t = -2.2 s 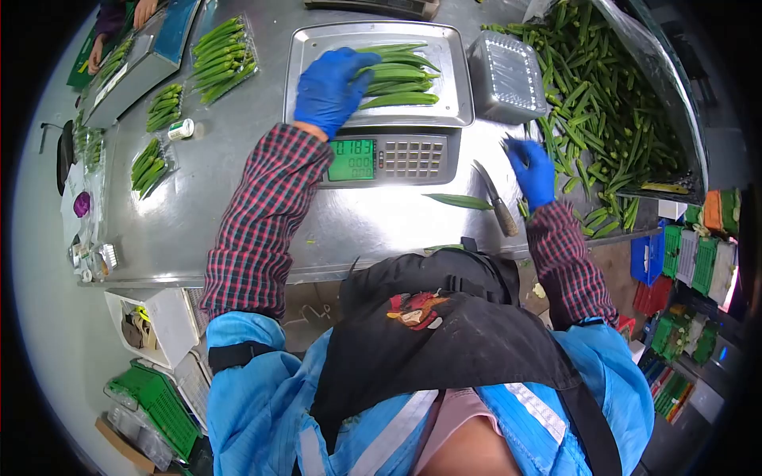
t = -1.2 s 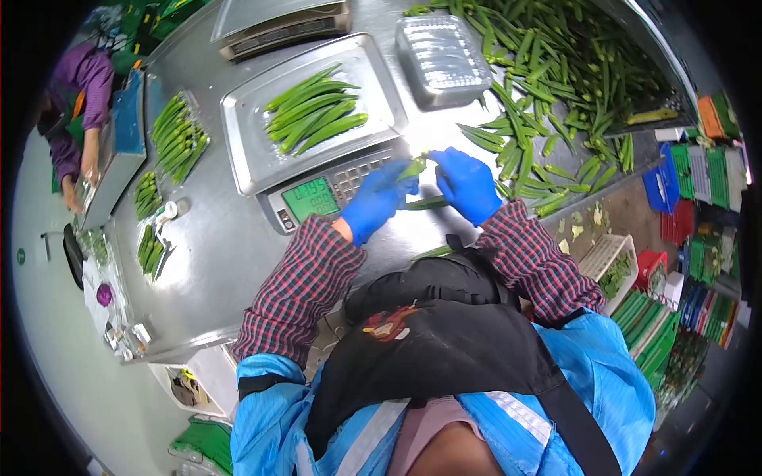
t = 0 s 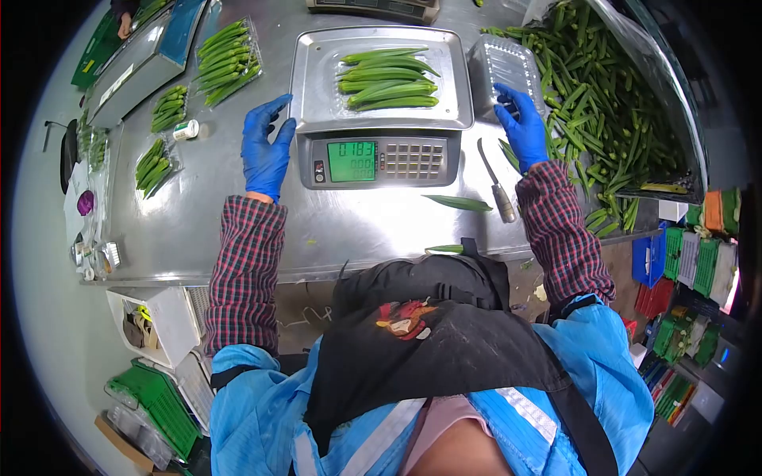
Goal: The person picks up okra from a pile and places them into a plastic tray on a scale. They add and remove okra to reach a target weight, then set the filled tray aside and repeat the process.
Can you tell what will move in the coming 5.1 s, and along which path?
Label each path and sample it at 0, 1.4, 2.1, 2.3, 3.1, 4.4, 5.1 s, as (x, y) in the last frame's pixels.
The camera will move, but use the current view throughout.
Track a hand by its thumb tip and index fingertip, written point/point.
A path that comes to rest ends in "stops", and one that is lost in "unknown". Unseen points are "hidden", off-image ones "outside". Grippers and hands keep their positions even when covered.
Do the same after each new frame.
clear tray of okra: (388, 79) (239, 128) (238, 75) (226, 72) stops
left hand: (292, 123)/(288, 98) (247, 150)/(224, 100) (237, 91)/(223, 47) (252, 84)/(244, 53) (484, 97)/(519, 74) (551, 94)/(549, 75) (551, 132)/(544, 118)
right hand: (495, 109)/(496, 86) (261, 109)/(271, 94) (258, 70)/(258, 43) (422, 64)/(425, 45) (515, 109)/(522, 106) (595, 145)/(602, 124) (577, 151)/(595, 138)

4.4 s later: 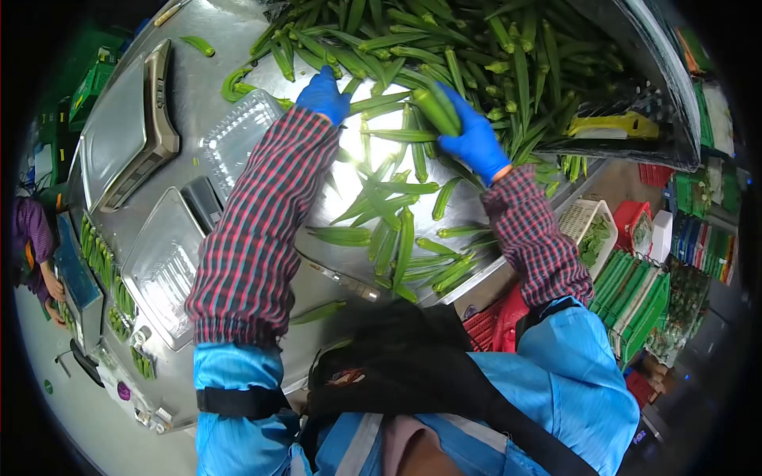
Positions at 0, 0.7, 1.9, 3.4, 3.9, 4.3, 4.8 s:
bunch of okra: (437, 109) (440, 122) (384, 138) (158, 326) (163, 319) (170, 315) (170, 315)
left hand: (345, 94)/(331, 65) (359, 170)/(342, 156) (402, 170)/(373, 114) (149, 329)/(127, 316) (170, 329)/(136, 312) (167, 374)/(151, 368) (156, 370)/(141, 362)
right hand: (442, 136)/(441, 86) (428, 149)/(452, 104) (380, 159)/(389, 109) (162, 277)/(160, 241) (178, 319)/(154, 291) (194, 296)/(181, 264) (242, 283)/(232, 254)

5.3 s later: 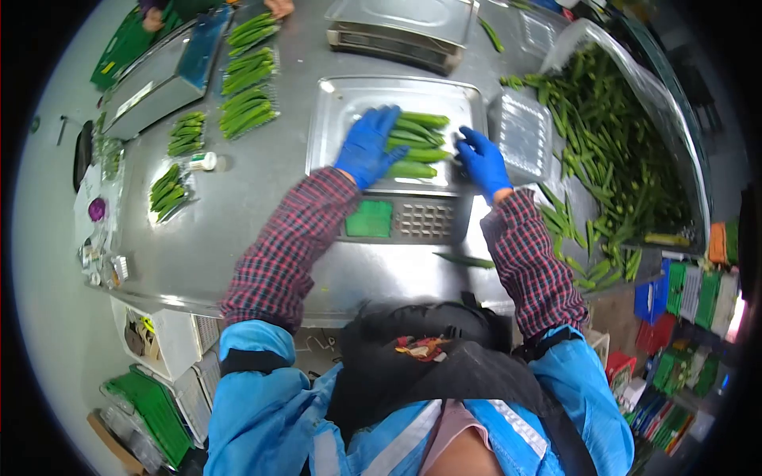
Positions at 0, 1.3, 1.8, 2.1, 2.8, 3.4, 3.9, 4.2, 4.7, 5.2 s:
okra pod: hidden (551, 195) (552, 180) (510, 176) hidden hidden hidden hidden hidden hidden
okra pod: hidden (417, 114) (423, 115) (425, 116) (427, 97) (563, 231) (593, 277) hidden hidden hidden
okra pod: hidden hidden hidden hidden hidden hidden (611, 246) (487, 148) (411, 133) (411, 133)
left hand: (407, 148)/(397, 108) (355, 122)/(366, 105) (389, 125)/(401, 108) (384, 127)/(392, 110) (374, 108)/(391, 88) (526, 238)/(539, 225) (506, 254)/(521, 234) (431, 272)/(438, 251) (320, 227)/(324, 207) (325, 172)/(322, 144)
right hand: (459, 145)/(459, 132) (557, 210)/(555, 199) (545, 188)/(555, 175) (509, 193)/(515, 179) (584, 240)/(593, 232) (601, 259)/(602, 253) (606, 252)/(612, 245) (495, 160)/(497, 145) (500, 142)/(503, 126) (531, 159)/(528, 146)

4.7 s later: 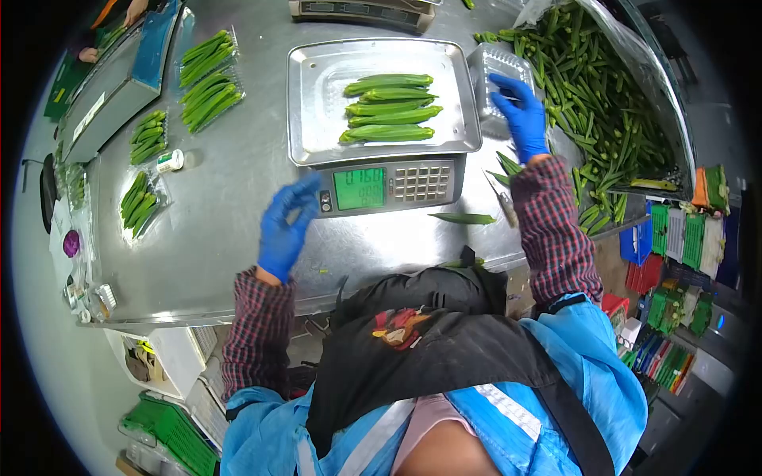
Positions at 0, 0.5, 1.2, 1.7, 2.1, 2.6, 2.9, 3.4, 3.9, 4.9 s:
clear tray of okra: (211, 101) (211, 101) (211, 101) (211, 101) (211, 101) (203, 44) (203, 20) stops
clear plastic tray: (388, 108) (388, 108) (249, 108) (213, 152) (223, 128) (220, 75) (206, 42) stops
bunch of okra: (388, 108) (388, 108) (253, 105) (212, 154) (222, 130) (220, 76) (206, 42) stops
clear tray of okra: (141, 203) (141, 203) (141, 203) (141, 203) (136, 202) (158, 228) (201, 230) (206, 198) (226, 233) (201, 126)
clear tray of okra: (149, 137) (149, 137) (149, 137) (149, 137) (149, 137) (149, 137) (149, 137) (149, 140) (189, 156) (205, 74)
white and green label roll: (170, 161) (170, 161) (170, 161) (170, 161) (170, 161) (170, 161) (165, 169) (194, 169) stops
left hand: (314, 206)/(315, 183) (312, 145)/(304, 115) (205, 140)/(191, 123) (178, 205)/(153, 189) (154, 224)/(130, 181) (177, 247)/(153, 205) (225, 244)/(202, 204) (226, 215)/(208, 172) (243, 251)/(229, 208) (225, 146)/(203, 101)
right hand: (492, 96)/(493, 80) (525, 111)/(519, 99) (290, 73)/(292, 61) (225, 170)/(190, 154) (227, 152)/(186, 135) (214, 101)/(176, 85) (174, 173)/(172, 157) (167, 137)/(168, 136) (222, 153)/(222, 152) (257, 55)/(242, 47)

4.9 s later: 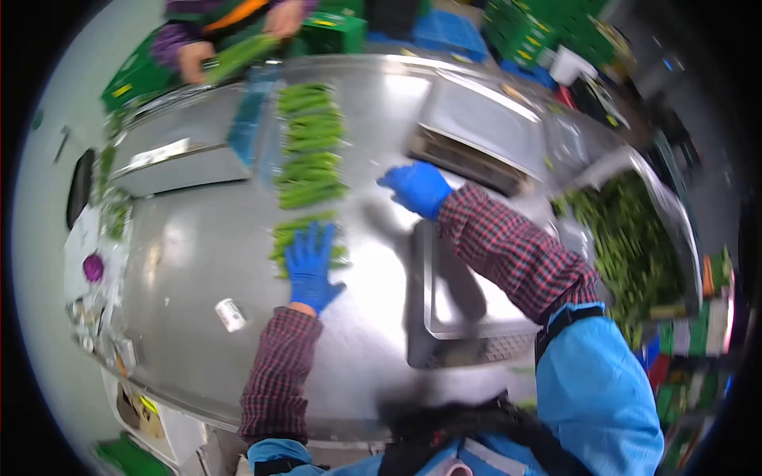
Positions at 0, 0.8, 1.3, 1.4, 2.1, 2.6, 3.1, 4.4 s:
stack of clear plastic trays: (574, 244) (555, 248) (573, 253) (580, 258) (576, 253) stops
clear plastic tray: hidden hidden (559, 256) (553, 260) (484, 273) stops
bunch of okra: hidden hidden hidden hidden (631, 288) (591, 308) (594, 255) (606, 271)
left hand: (338, 282)/(328, 228) (554, 318)/(569, 302) (598, 291)/(607, 288) (599, 294)/(608, 290) (611, 321)/(614, 306) (609, 297)/(601, 291) (610, 256)/(603, 249) (616, 287)/(611, 262)
right hand: (394, 199)/(380, 182) (571, 295)/(570, 293) (597, 302)/(602, 295) (614, 299)/(622, 283) (630, 296)/(635, 289) (610, 309)/(610, 291) (603, 227)/(620, 220) (611, 289)/(616, 268)

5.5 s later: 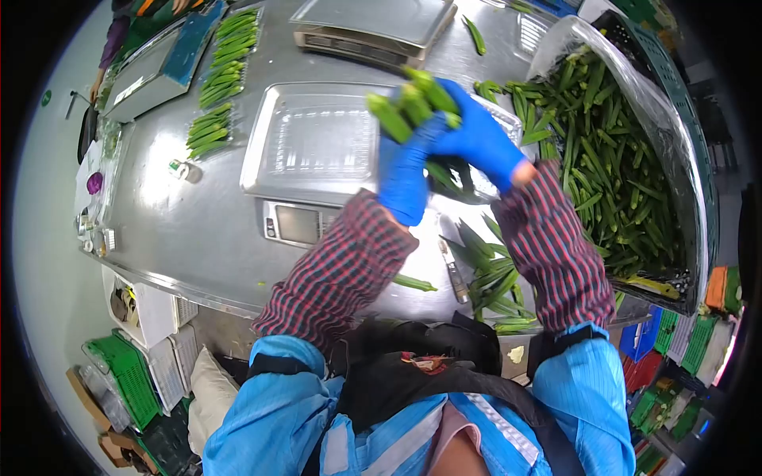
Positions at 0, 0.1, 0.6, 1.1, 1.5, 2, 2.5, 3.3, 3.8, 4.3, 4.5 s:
bunch of okra: (414, 113) (345, 113) (310, 142) (323, 144) stops
okra pod: hidden hidden hidden (314, 105) (315, 104) (326, 109) (326, 109) (540, 190) hidden hidden hidden
okra pod: hidden hidden hidden hidden hidden hidden hidden hidden (302, 134) (307, 122) (309, 119)
left hand: (446, 123)/(423, 93) (337, 112)/(336, 94) (262, 185)/(257, 151) (297, 129)/(295, 103) (299, 147)/(291, 111) (209, 179)/(206, 163) (215, 191)/(211, 176) (222, 186)/(221, 170) (227, 178)/(228, 163) (238, 173)/(239, 158) (256, 163)/(259, 149)
right hand: (424, 142)/(427, 83) (342, 133)/(341, 87) (315, 121)/(323, 87) (339, 117)/(343, 104) (334, 121)/(331, 107) (434, 131)/(429, 119) (365, 101)/(358, 93) (535, 183)/(545, 173) (412, 121)/(403, 109) (370, 112)/(368, 107) (368, 114)/(371, 111)

